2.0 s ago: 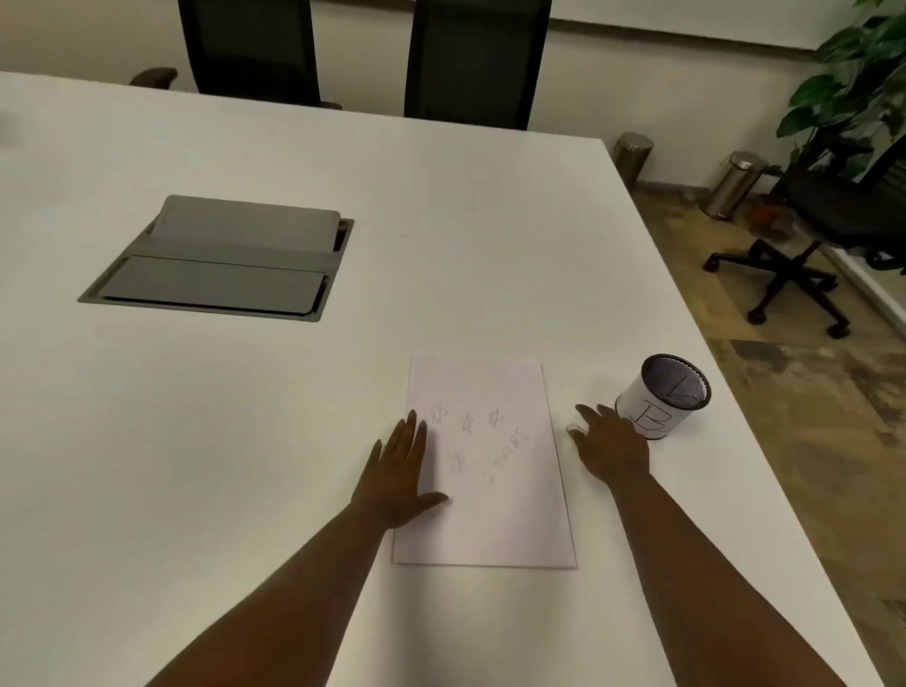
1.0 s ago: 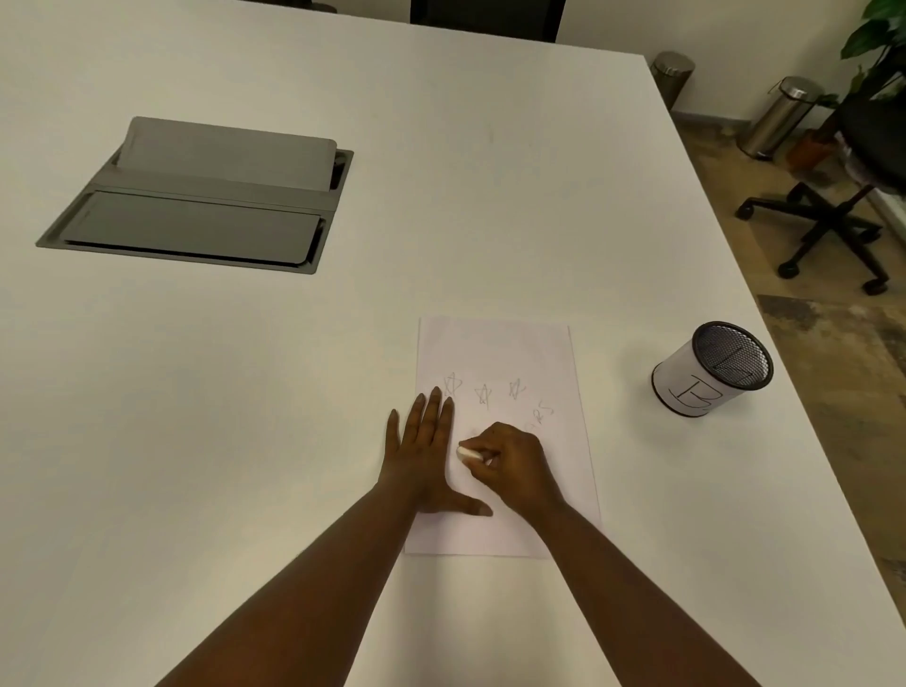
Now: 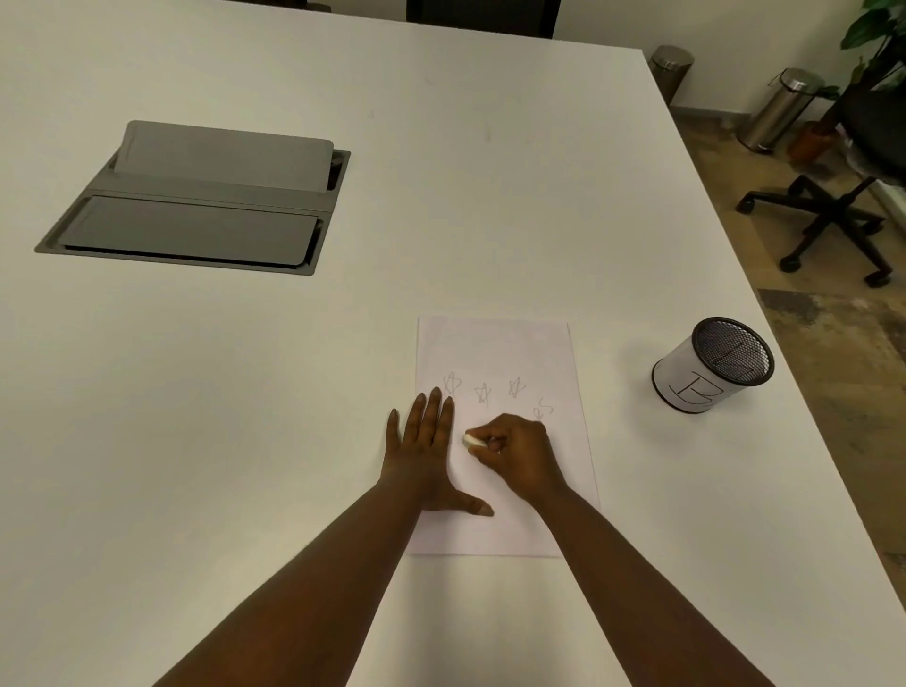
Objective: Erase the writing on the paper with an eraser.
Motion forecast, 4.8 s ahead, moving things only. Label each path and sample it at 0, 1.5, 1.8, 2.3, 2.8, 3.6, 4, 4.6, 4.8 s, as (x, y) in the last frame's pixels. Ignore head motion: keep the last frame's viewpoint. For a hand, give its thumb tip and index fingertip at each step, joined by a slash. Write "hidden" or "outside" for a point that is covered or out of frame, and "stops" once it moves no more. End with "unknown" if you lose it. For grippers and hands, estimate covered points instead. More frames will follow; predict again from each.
small white eraser: (474, 441) (547, 432) (547, 444) (517, 462) (504, 491) (522, 465) (548, 407) (554, 412) (546, 442)
left hand: (491, 507)/(447, 394) (502, 525)/(447, 400) (530, 542)/(475, 410) (519, 537)/(478, 414) stops
right hand: (469, 444)/(471, 435) (543, 441)/(548, 430) (540, 448)/(546, 439) (509, 469)/(513, 452) (498, 496)/(504, 481) (516, 468)/(524, 456) (546, 408)/(552, 402) (548, 413)/(554, 410) (540, 446)/(547, 440)

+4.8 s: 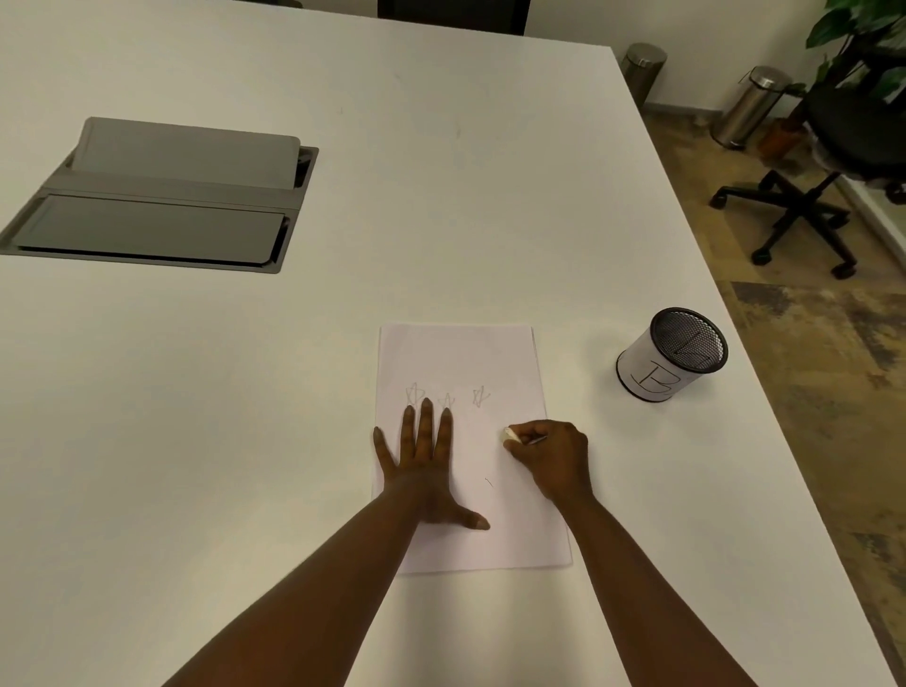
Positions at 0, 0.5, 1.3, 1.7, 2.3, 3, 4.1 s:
small white eraser: (511, 433) (512, 423) (497, 426) (452, 409) (443, 414) (454, 426) (488, 376)
left hand: (487, 527)/(442, 410) (486, 528)/(443, 409) (460, 461)/(398, 371) (452, 468)/(406, 365) (450, 471)/(410, 367) stops
right hand: (506, 438)/(513, 432) (509, 426)/(514, 422) (493, 427)/(496, 423) (447, 417)/(454, 403) (440, 416)/(447, 403) (452, 428)/(459, 414) (486, 381)/(495, 375)

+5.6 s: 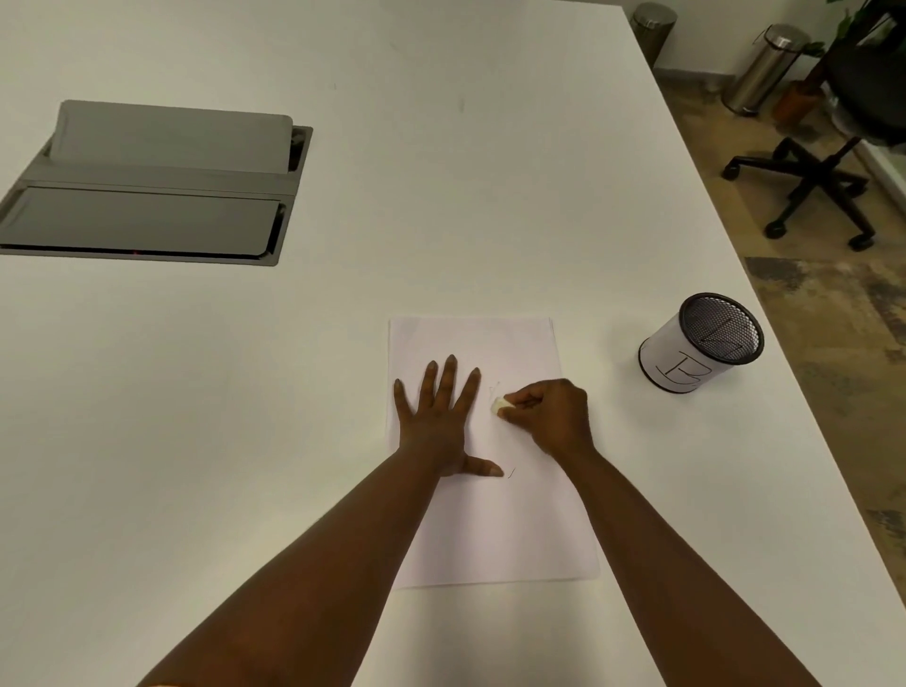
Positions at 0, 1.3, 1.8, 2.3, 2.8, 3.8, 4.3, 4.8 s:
small white eraser: (500, 405) (496, 381) (512, 387) (443, 425) (439, 393) (449, 421) (447, 436) (468, 404)
left hand: (503, 470)/(475, 364) (502, 469)/(474, 365) (524, 484)/(469, 379) (467, 478)/(418, 363) (472, 480)/(416, 364) (464, 475)/(416, 364) stops
right hand: (497, 406)/(510, 399) (493, 378)/(503, 374) (508, 384)/(519, 382) (441, 430)/(450, 418) (435, 392)/(444, 386) (443, 423)/(452, 413) (442, 437)/(452, 427) (465, 408)/(478, 401)

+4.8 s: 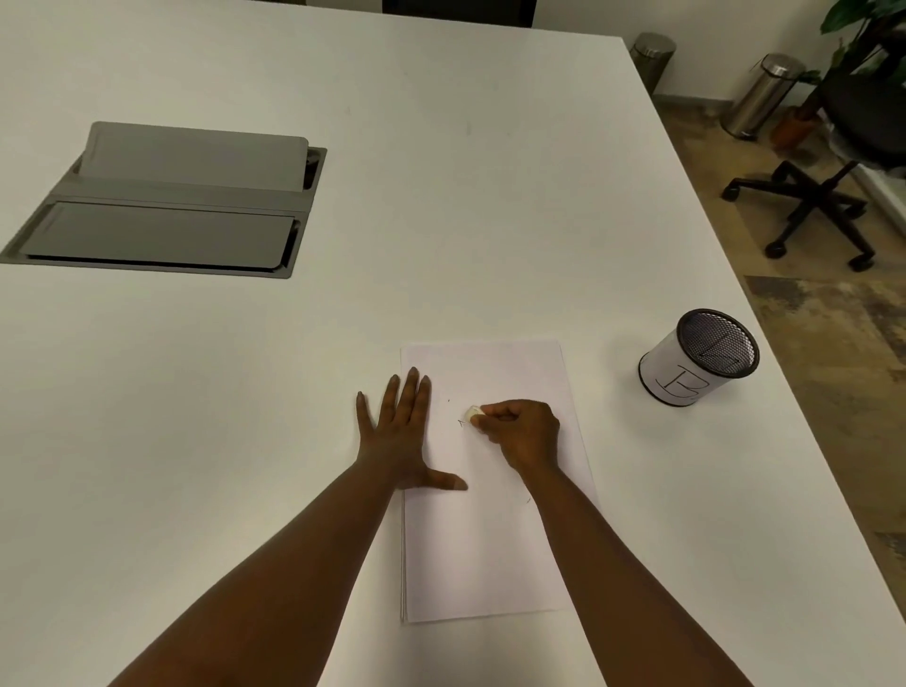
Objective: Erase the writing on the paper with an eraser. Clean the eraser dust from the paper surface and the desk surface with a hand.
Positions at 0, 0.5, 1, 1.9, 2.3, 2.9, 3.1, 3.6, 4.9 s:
small white eraser: (473, 414) (499, 416) (512, 422) (617, 407) (629, 417) stops
left hand: (469, 480)/(422, 373) (479, 411)/(475, 422) (494, 429)/(505, 423) (501, 425)/(498, 414) (496, 562)/(430, 428) (496, 601)/(426, 443) (484, 585)/(427, 445) (489, 619)/(434, 442) (465, 597)/(425, 450)
right hand: (470, 417)/(482, 411) (497, 417)/(503, 405) (514, 426)/(515, 412) (620, 412)/(628, 407) (547, 448)/(552, 433) (579, 504)/(624, 487) (467, 553)/(497, 471) (439, 496)/(467, 422) (405, 440)/(424, 394)

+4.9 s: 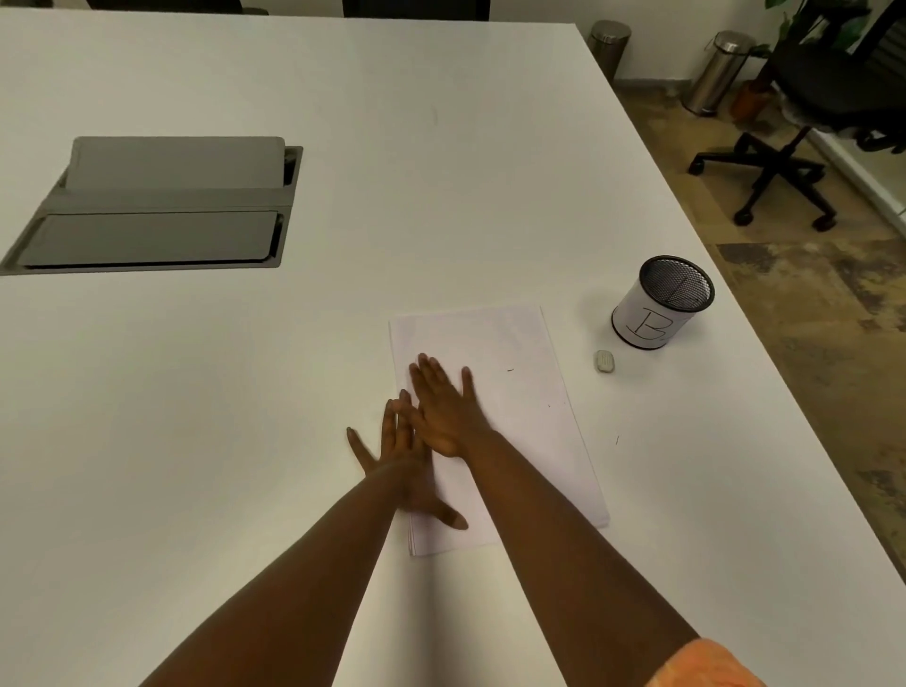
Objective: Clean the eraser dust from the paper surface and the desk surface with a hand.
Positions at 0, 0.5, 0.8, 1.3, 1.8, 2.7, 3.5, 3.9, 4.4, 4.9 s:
left hand: (468, 530)/(420, 408) (467, 529)/(420, 400) (466, 530)/(421, 400) (467, 530)/(420, 399) (469, 531)/(423, 400) (452, 543)/(420, 401) (452, 541)/(420, 399) (480, 491)/(425, 381) (615, 407)/(631, 413) (455, 422)/(404, 384)
right hand: (401, 397)/(415, 357) (450, 379)/(506, 352) (497, 383)/(557, 369) (524, 413)/(577, 398) (552, 438)/(593, 412) (535, 421)/(567, 379) (535, 426)/(584, 397) (575, 423)/(617, 405) (630, 406)/(630, 372) (435, 541)/(438, 480)

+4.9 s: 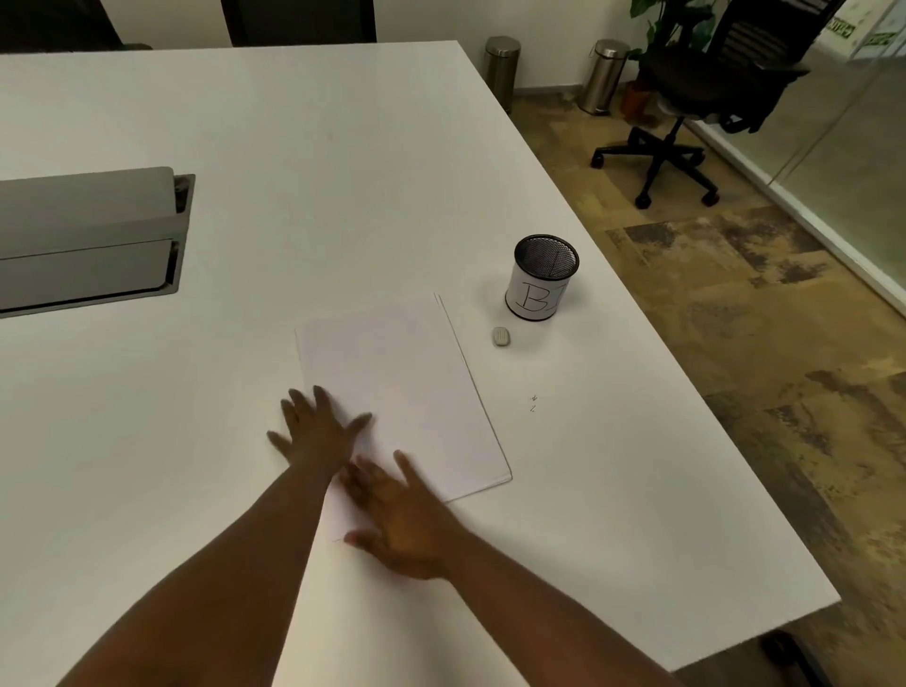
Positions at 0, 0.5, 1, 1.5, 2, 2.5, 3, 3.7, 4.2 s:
white paper sheets: (396, 407) (389, 406) (406, 371) (421, 347) (385, 405) (372, 431) (388, 427) stops
left hand: (364, 412)/(313, 385) (351, 400)/(298, 424) (375, 373)/(366, 340) (384, 347)/(380, 330) (341, 410)/(328, 391) (327, 443)/(284, 417) (346, 452)/(292, 419) (448, 469)/(429, 397) (451, 466)/(430, 400)
right hand: (343, 520)/(347, 466) (430, 449)/(465, 399) (402, 403)/(437, 368) (442, 361)/(470, 331) (445, 385)/(467, 358) (452, 405)/(500, 400) (466, 408)/(513, 398) (495, 427)/(553, 406) (514, 441)/(569, 424)

